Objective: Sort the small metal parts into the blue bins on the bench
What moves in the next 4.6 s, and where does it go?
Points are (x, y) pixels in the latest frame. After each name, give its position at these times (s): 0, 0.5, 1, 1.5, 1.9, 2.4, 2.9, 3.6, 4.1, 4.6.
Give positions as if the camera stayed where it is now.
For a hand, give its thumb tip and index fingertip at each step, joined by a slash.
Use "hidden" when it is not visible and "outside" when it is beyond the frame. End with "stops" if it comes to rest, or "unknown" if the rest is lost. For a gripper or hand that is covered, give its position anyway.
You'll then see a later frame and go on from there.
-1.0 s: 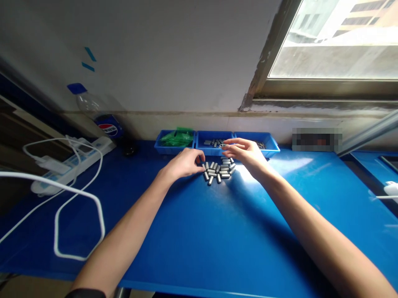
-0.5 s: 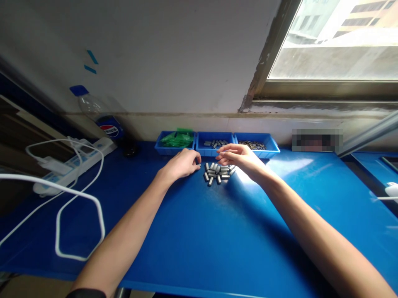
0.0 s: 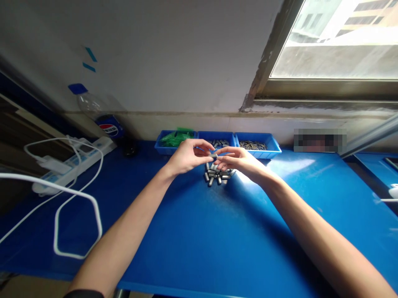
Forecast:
small metal cylinder: (208, 166) (208, 166) (207, 166) (204, 167) (212, 155) (216, 155) hidden hidden hidden hidden
small metal cylinder: (207, 176) (207, 176) (207, 176) (207, 176) (207, 176) (207, 176) (206, 176) (210, 165) (220, 155) (216, 157)
left hand: (215, 160)/(214, 152) (215, 161)/(214, 151) (205, 169)/(211, 167) (203, 167)/(204, 168) (213, 156)/(212, 153) (215, 161)/(211, 156) (205, 181)/(206, 174) (208, 172)/(213, 165) (222, 159)/(217, 154) (221, 162)/(214, 156)
right hand: (216, 159)/(215, 156) (219, 158)/(216, 155) (229, 142)/(229, 141) (227, 145)/(226, 145) (221, 157)/(218, 153) (220, 155)/(218, 151) (227, 146)/(225, 145) (226, 151)/(224, 150) (222, 154)/(219, 155) (221, 158)/(219, 155)

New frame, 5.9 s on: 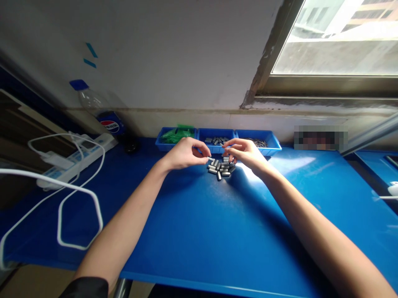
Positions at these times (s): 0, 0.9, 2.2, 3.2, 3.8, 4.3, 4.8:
small metal cylinder: (211, 159) (208, 160) hidden (213, 156) (225, 146) hidden hidden
small metal cylinder: (212, 171) (212, 171) (212, 171) (212, 171) (212, 171) (210, 167) (215, 151)
left hand: (210, 161)/(210, 158) (209, 156)/(210, 156) (207, 168)/(209, 169) (214, 159)/(215, 152) (220, 163)/(215, 160) (213, 168)/(212, 169) (219, 147)/(215, 148)
right hand: (224, 151)/(223, 150) (220, 153)/(221, 154) (226, 143)/(226, 140) (221, 154)/(221, 152) (223, 148)/(223, 145) (226, 146)/(225, 145) (220, 155)/(218, 150)

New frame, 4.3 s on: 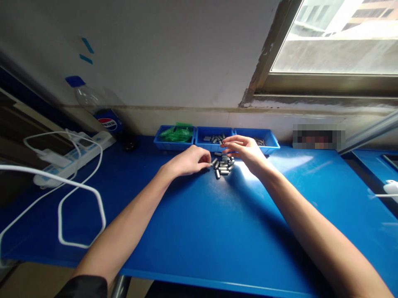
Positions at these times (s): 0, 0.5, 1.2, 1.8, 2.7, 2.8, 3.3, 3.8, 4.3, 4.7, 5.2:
small metal cylinder: (208, 165) (213, 149) hidden hidden hidden hidden hidden hidden hidden hidden hidden
small metal cylinder: (217, 166) (217, 166) (217, 164) (210, 161) (217, 149) (218, 150) (218, 151) hidden hidden hidden hidden
small metal cylinder: hidden hidden hidden (216, 165) (216, 165) (216, 165) (216, 165) (214, 163) (215, 149) (218, 148) hidden
left hand: (212, 166)/(211, 167) (218, 145)/(213, 146) (216, 167)/(220, 169) (210, 164)/(213, 162) (221, 149)/(215, 146) (221, 147)/(214, 147) (219, 149)/(215, 149) (214, 165)/(218, 164) (219, 145)/(215, 145) (222, 148)/(213, 146) (224, 179)/(217, 172)
right hand: (224, 144)/(224, 143) (218, 153)/(216, 148) (228, 140)/(227, 138) (227, 143)/(226, 141) (221, 152)/(217, 147) (221, 152)/(218, 148) (220, 148)/(222, 148) (228, 140)/(228, 137) (222, 147)/(222, 145) (221, 149)/(219, 146) (226, 140)/(227, 135)

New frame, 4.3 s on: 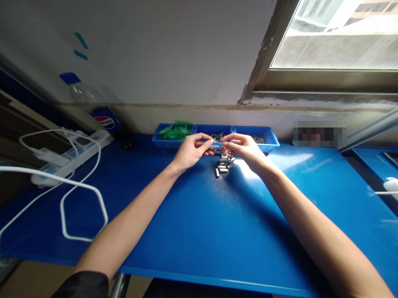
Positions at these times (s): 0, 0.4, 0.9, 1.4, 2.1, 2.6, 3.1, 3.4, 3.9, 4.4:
small metal cylinder: (217, 172) (217, 172) (218, 172) (215, 163) (215, 153) (215, 144) (217, 149) hidden hidden hidden
left hand: (218, 143)/(214, 143) (221, 146)/(212, 144) (223, 178)/(216, 170) (213, 165)/(215, 164) (209, 160)/(215, 157) (216, 141)/(214, 137) (217, 144)/(215, 144) (227, 170)/(230, 159) (219, 170)/(224, 161) (210, 167)/(218, 166)
right hand: (221, 145)/(221, 143) (220, 147)/(218, 144) (225, 138)/(226, 133) (226, 140)/(226, 137) (224, 142)/(224, 141) (221, 152)/(218, 145) (222, 147)/(221, 145) (231, 147)/(229, 145) (230, 165)/(225, 158) (226, 165)/(223, 159)

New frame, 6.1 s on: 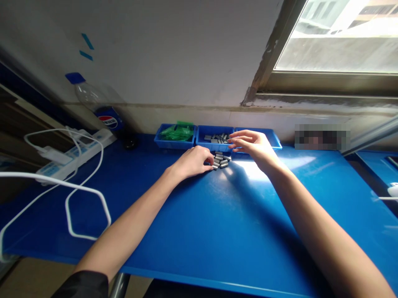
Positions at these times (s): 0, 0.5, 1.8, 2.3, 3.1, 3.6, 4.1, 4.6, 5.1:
small metal cylinder: (215, 167) (213, 166) (220, 153) hidden hidden hidden hidden hidden hidden
small metal cylinder: hidden hidden hidden (213, 154) (223, 151) (229, 139) hidden hidden hidden
left hand: (213, 168)/(213, 167) (210, 167)/(213, 165) (221, 152)/(217, 150) (209, 158)/(211, 158) (225, 155)/(220, 150) (225, 167)/(227, 164) (228, 171)/(230, 171) (229, 157)/(232, 154) (232, 157)/(222, 152)
right hand: (230, 140)/(231, 138) (224, 152)/(223, 151) (223, 154)/(220, 152) (228, 141)/(228, 139) (226, 153)/(226, 149) (231, 137)/(232, 136) (233, 137)/(234, 137) (232, 150)/(232, 148) (230, 156)/(226, 151)

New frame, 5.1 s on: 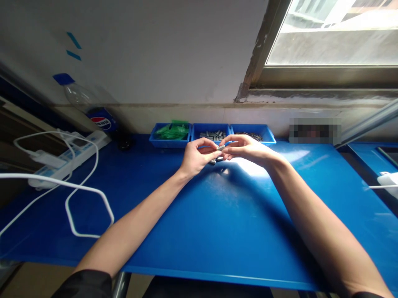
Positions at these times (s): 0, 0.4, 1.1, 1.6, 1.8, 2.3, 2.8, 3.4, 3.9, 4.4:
small metal cylinder: (221, 148) (219, 140) hidden hidden hidden hidden hidden hidden hidden hidden
small metal cylinder: hidden hidden (222, 155) (228, 156) (229, 157) (222, 147) (218, 143) hidden hidden hidden
small metal cylinder: hidden (220, 158) (220, 158) (220, 158) (220, 158) (220, 158) (220, 158) (221, 160) (224, 157) (220, 147)
left hand: (225, 153)/(216, 149) (216, 148)/(214, 147) (211, 154)/(214, 155) (212, 155)/(214, 156) (214, 155)/(218, 153) (222, 152)/(220, 150) (217, 141)/(215, 146) (211, 141)/(211, 146) (215, 146)/(215, 150) (222, 151)/(218, 147)
right hand: (224, 152)/(220, 148) (223, 142)/(223, 139) (229, 156)/(224, 156) (237, 157)/(231, 158) (235, 160)/(230, 159) (227, 152)/(227, 148) (223, 146)/(222, 141) (225, 163)/(221, 162) (228, 159)/(229, 162) (219, 154)/(222, 148)

